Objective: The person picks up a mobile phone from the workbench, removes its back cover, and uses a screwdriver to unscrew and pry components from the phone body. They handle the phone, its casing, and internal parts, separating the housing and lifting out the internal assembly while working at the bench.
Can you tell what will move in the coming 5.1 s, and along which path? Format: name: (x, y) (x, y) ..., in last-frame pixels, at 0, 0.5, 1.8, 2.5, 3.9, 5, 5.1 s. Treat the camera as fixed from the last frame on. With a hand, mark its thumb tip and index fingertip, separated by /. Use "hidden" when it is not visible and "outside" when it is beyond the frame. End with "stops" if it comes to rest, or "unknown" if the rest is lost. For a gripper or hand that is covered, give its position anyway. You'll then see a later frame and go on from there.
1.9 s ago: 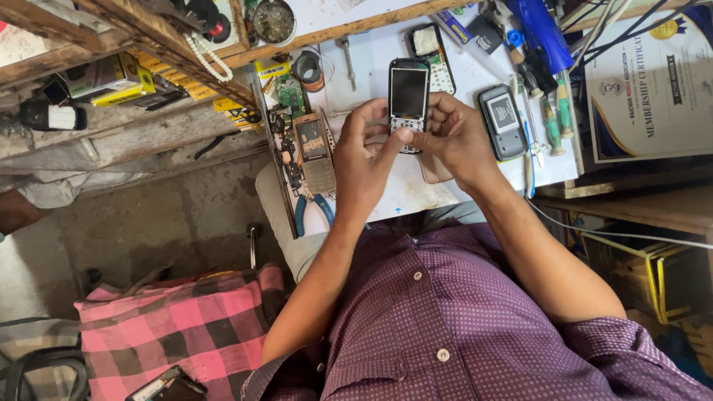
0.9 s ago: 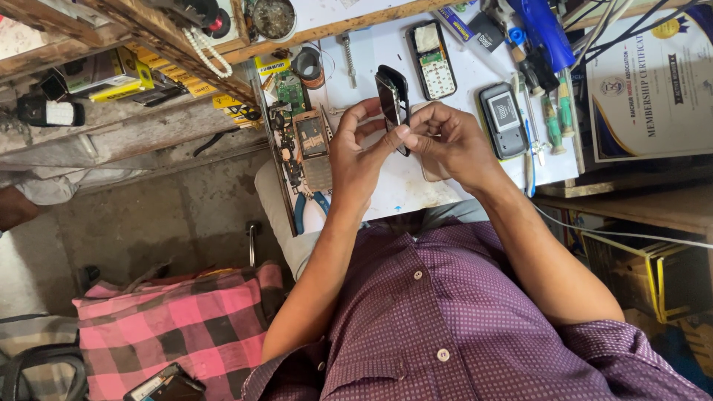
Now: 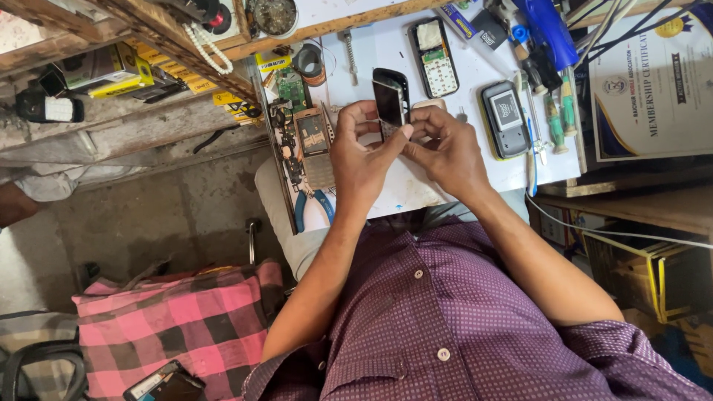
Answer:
blue phone circuit board with screen: (389, 111) (408, 107) (383, 111) (361, 116) (362, 134) (353, 136) (353, 136)
black phone housing frame: (402, 109) (408, 105) (399, 105) (422, 91) (415, 80) (408, 78) (409, 78)
left hand: (405, 132)/(376, 108) (389, 132)/(392, 108) (408, 131)/(379, 98) (380, 132)/(354, 93) (367, 141)/(363, 114) (356, 141)/(352, 116) (356, 142)/(352, 117)
right hand: (399, 146)/(404, 122) (417, 134)/(417, 114) (404, 152)/(409, 138) (427, 119)/(423, 96) (433, 99)/(435, 68) (425, 94)/(429, 60) (425, 95)/(429, 61)

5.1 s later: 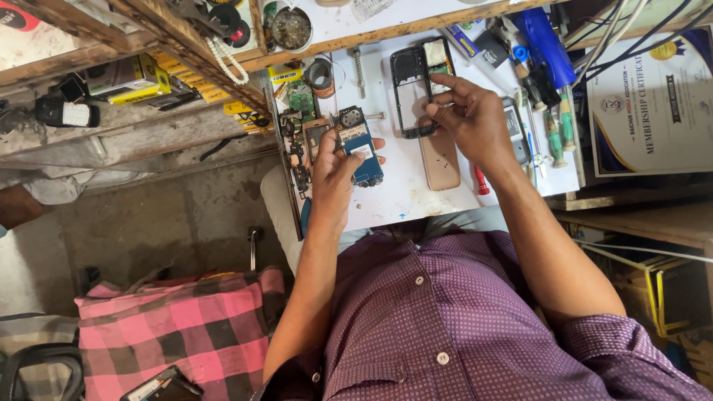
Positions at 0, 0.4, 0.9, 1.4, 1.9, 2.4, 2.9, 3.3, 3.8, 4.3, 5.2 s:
blue phone circuit board with screen: (359, 146) (352, 144) (348, 149) (353, 150) (331, 146) (261, 140) (308, 149) (385, 144) (411, 128) stops
black phone housing frame: (413, 92) (416, 91) (410, 89) (401, 80) (403, 78) (357, 136) (328, 156) (319, 160) stops
left hand: (362, 152)/(358, 128) (353, 149)/(351, 126) (350, 155)/(346, 128) (355, 156)/(351, 129) (335, 151)/(328, 123) (269, 147)/(246, 119) (311, 152)/(299, 125) (386, 155)/(377, 125) (409, 133)/(404, 107) (409, 129)/(406, 102) (405, 129)/(404, 102)
right hand: (429, 108)/(433, 77) (434, 106)/(436, 76) (428, 104)/(430, 72) (417, 94)/(418, 60) (420, 90)/(418, 64) (378, 152)/(369, 140) (341, 175)/(334, 153) (410, 135)/(401, 123) (425, 116)/(424, 98) (423, 112)/(423, 93) (422, 112)/(423, 78)

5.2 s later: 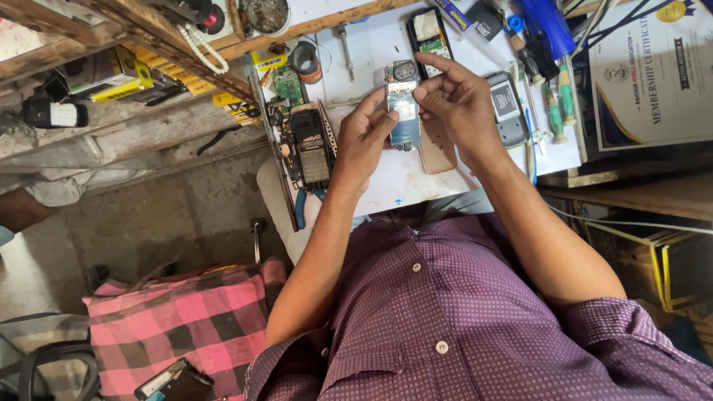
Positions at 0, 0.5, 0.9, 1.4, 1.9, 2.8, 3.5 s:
blue phone circuit board with screen: (403, 106) (403, 106) (402, 107) (402, 107) (385, 93) stops
left hand: (399, 111)/(396, 83) (399, 112)/(394, 82) (397, 114)/(392, 84) (398, 114)/(390, 82) (381, 100)/(377, 80) stops
right hand: (415, 92)/(414, 57) (411, 92)/(410, 56) (411, 93)/(409, 61) (413, 96)/(413, 65) (410, 119)/(411, 91) (410, 126)/(406, 110) (410, 127)/(405, 112)

